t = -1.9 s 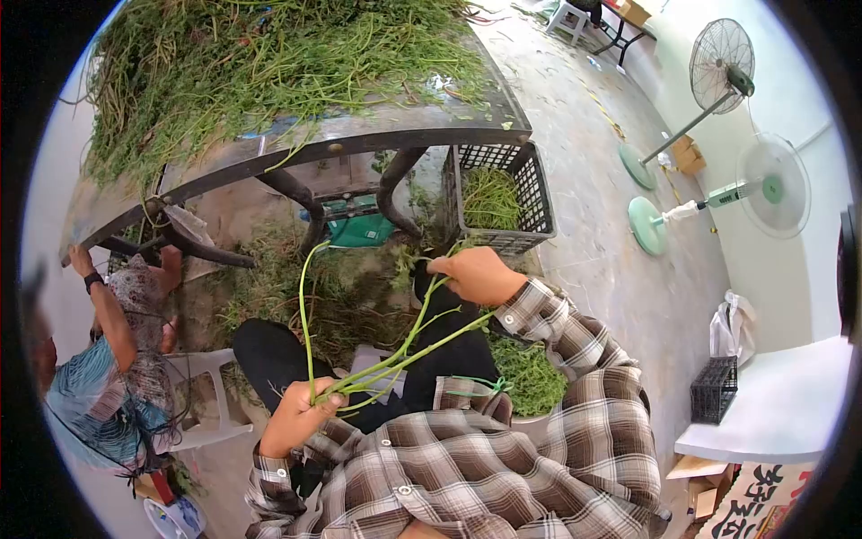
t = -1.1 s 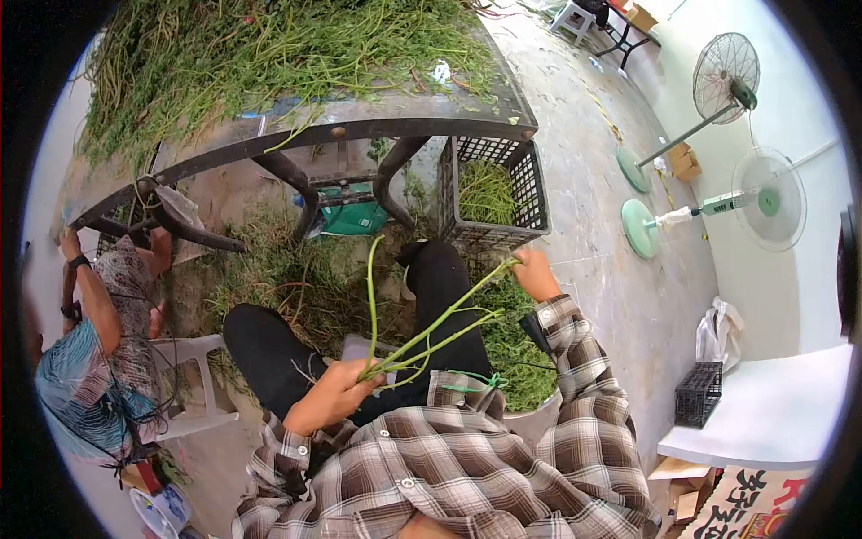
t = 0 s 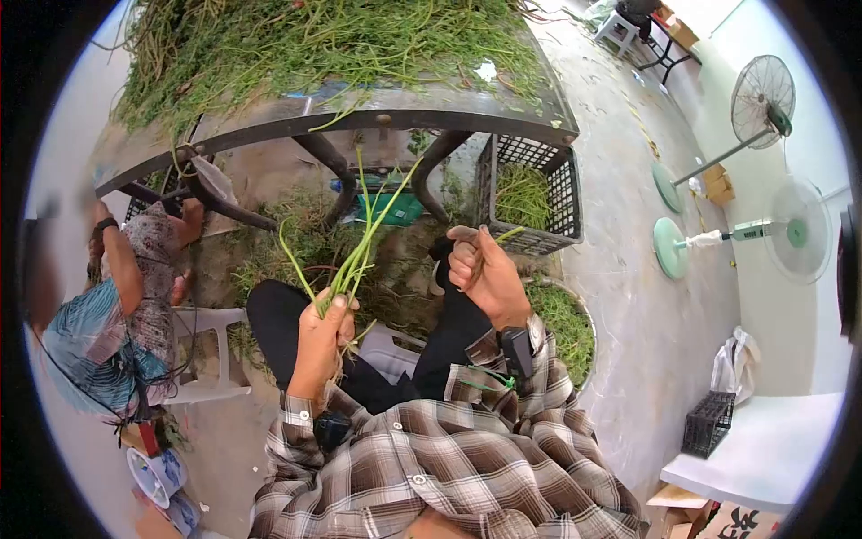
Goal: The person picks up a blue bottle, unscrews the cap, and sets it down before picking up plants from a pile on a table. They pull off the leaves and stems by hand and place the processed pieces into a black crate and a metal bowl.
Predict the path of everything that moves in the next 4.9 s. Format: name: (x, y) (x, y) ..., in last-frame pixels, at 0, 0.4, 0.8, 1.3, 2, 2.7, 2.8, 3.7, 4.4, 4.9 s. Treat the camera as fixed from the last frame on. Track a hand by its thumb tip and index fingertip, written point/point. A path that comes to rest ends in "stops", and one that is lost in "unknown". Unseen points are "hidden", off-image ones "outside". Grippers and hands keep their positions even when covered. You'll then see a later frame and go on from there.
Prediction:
bunch of green plant stems: (353, 265) (352, 263) (350, 271) (340, 278) (320, 277) (327, 274) (330, 271) (377, 285) stops
left hand: (341, 295)/(353, 305) (344, 296)/(357, 305) (357, 307)/(360, 306) (371, 312)/(356, 298) (340, 315)/(330, 305) (337, 308)/(323, 282) (335, 307)/(324, 282) (366, 316)/(375, 315) (366, 318)/(374, 312) (375, 322)/(378, 312)
right hand: (486, 228)/(453, 236) (454, 237)/(418, 249) (430, 239)/(386, 249) (370, 278)/(359, 268) (385, 314)/(393, 335) (377, 297)/(375, 310) (376, 301)/(375, 314) (379, 295)/(372, 300) (391, 287)/(381, 289) (381, 294)/(374, 302)

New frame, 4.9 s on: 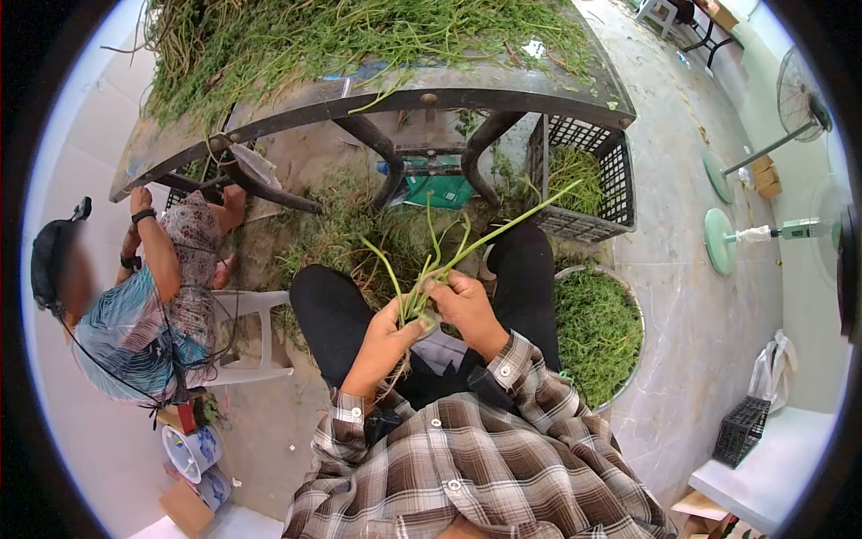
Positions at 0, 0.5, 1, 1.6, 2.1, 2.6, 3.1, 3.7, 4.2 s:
bunch of green plant stems: (428, 275) (428, 272) (420, 273) (412, 264) (414, 269) (383, 262) (406, 253) (441, 253) (467, 246)
left hand: (422, 313)/(426, 302) (415, 301)/(423, 299) (423, 320)/(431, 318) (406, 299)/(409, 305) (414, 298)/(417, 305) (389, 293)/(395, 298) (400, 288)/(402, 287) (432, 320)/(421, 280) (369, 280)/(392, 271)
right hand: (429, 284)/(422, 292) (447, 265)/(430, 276) (426, 285)/(430, 305) (425, 276)/(429, 293) (433, 301)/(438, 314) (477, 253)/(480, 260) (426, 283)/(413, 285) (434, 268)/(433, 276) (464, 254)/(459, 263)

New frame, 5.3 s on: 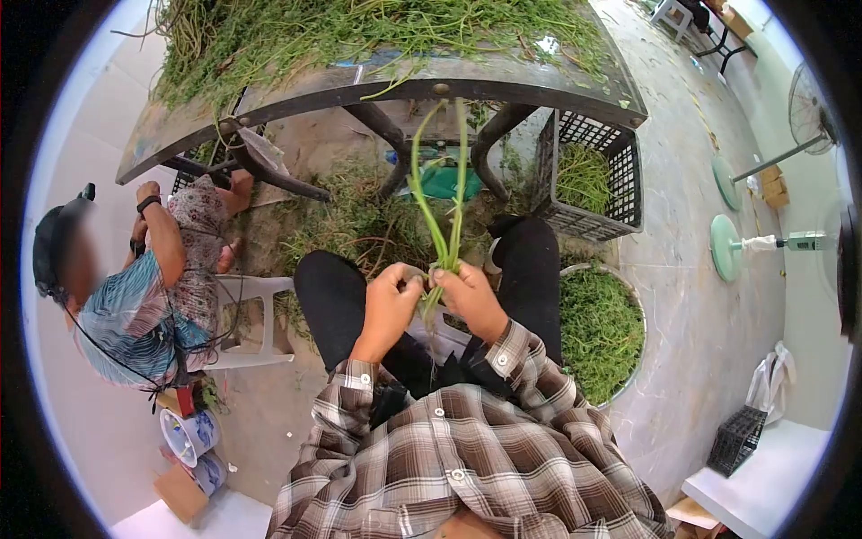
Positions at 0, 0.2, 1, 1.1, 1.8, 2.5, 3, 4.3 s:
bunch of green plant stems: (447, 249) (425, 262) (464, 234) (467, 231) (473, 221) (467, 230) (452, 256) (482, 209)
left hand: (417, 282)/(419, 279) (370, 253)/(377, 251) (436, 295)/(433, 290) (435, 295)/(434, 292) (425, 262)/(432, 262) (435, 277)/(441, 274) (438, 318)/(439, 312) (444, 287)/(445, 286)
right hand: (437, 272)/(434, 283) (423, 287)/(421, 296) (448, 259)/(444, 262) (448, 258)/(444, 262) (440, 248)/(435, 245) (454, 247)/(442, 255) (446, 272)/(452, 296) (471, 232)/(460, 244)

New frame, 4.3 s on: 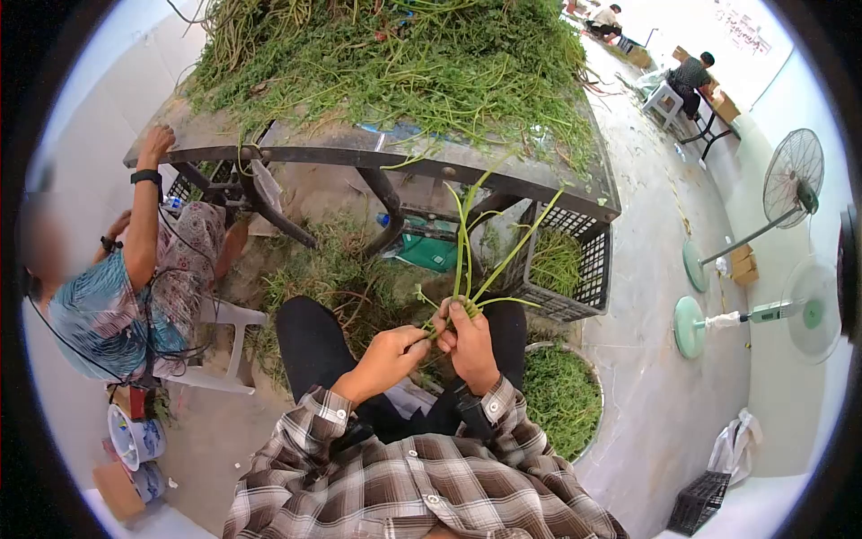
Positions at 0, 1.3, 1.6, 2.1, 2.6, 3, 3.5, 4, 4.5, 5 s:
bunch of green plant stems: (467, 283) (452, 272) (450, 277) (455, 286) (451, 300) (422, 309) (410, 310) (416, 313) (436, 309) (416, 322)
left hand: (426, 346)/(425, 346) (434, 342)/(425, 343) (427, 317)/(430, 314) (431, 323)/(433, 321) (338, 277)/(343, 287) (395, 284)/(391, 266) (306, 250)/(317, 255) (394, 291)/(391, 279) (259, 252)/(276, 253) (322, 260)/(334, 265)
right hand: (456, 302)/(445, 311) (452, 287)/(451, 309) (460, 290)/(453, 307) (449, 301)/(443, 322) (445, 322)/(447, 341) (424, 335)/(429, 342) (424, 343)/(426, 345) (432, 344)/(436, 348) (451, 345)/(453, 351) (443, 354)/(446, 355)

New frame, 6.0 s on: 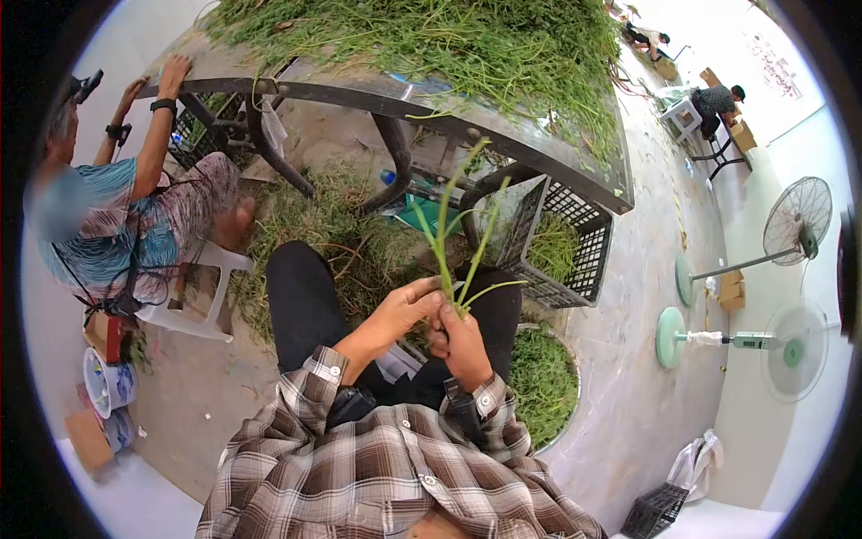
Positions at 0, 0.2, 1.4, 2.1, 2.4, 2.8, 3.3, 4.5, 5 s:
bunch of green plant stems: (454, 280) (422, 274) (344, 257) (417, 278) (397, 253) (409, 262) (428, 277) (438, 278) (547, 302)
left hand: (440, 296)/(447, 287) (432, 275)/(445, 270) (351, 232)/(365, 250) (433, 294)/(434, 306) (409, 264)/(410, 280) (416, 271)/(416, 290) (429, 285)/(425, 299) (432, 305)/(435, 295) (457, 334)/(456, 333)
right hand: (448, 302)/(441, 323) (425, 312)/(421, 333) (441, 305)/(438, 328) (415, 324)/(412, 333) (425, 320)/(422, 330) (459, 279)/(446, 270) (471, 257)/(466, 265) (426, 287)/(413, 277) (559, 287)/(548, 293)

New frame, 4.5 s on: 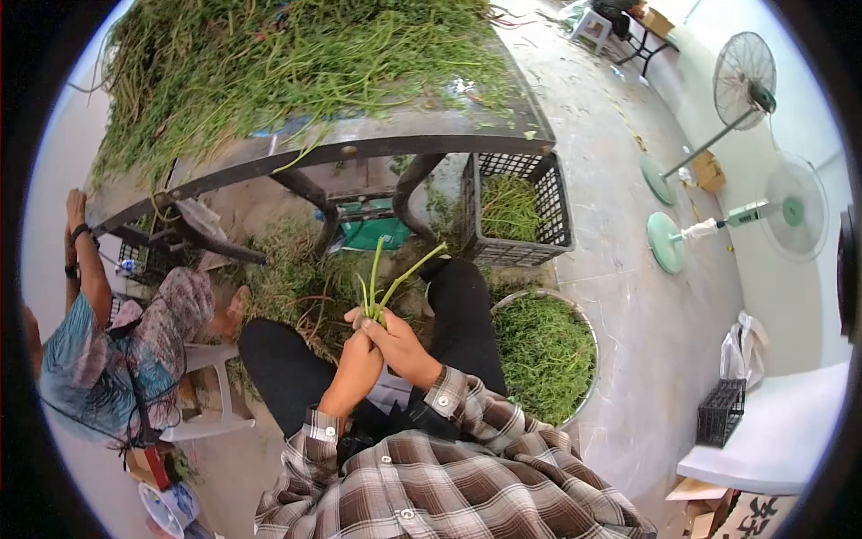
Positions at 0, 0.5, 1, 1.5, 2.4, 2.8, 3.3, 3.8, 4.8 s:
bunch of green plant stems: (376, 307) (496, 285) (548, 196) hidden hidden hidden hidden hidden hidden
left hand: (381, 336)/(384, 323) (416, 354)/(418, 352) (375, 342)/(383, 345) (357, 352)/(366, 353) (341, 351)/(352, 351) (345, 351)/(356, 352) (338, 335)/(349, 336) (350, 260)/(342, 258) (337, 250)/(340, 253)
right hand: (365, 323)/(351, 317) (502, 264)/(493, 275) (573, 196)/(586, 191) (479, 93)/(487, 107) (466, 86)/(475, 98) unknown

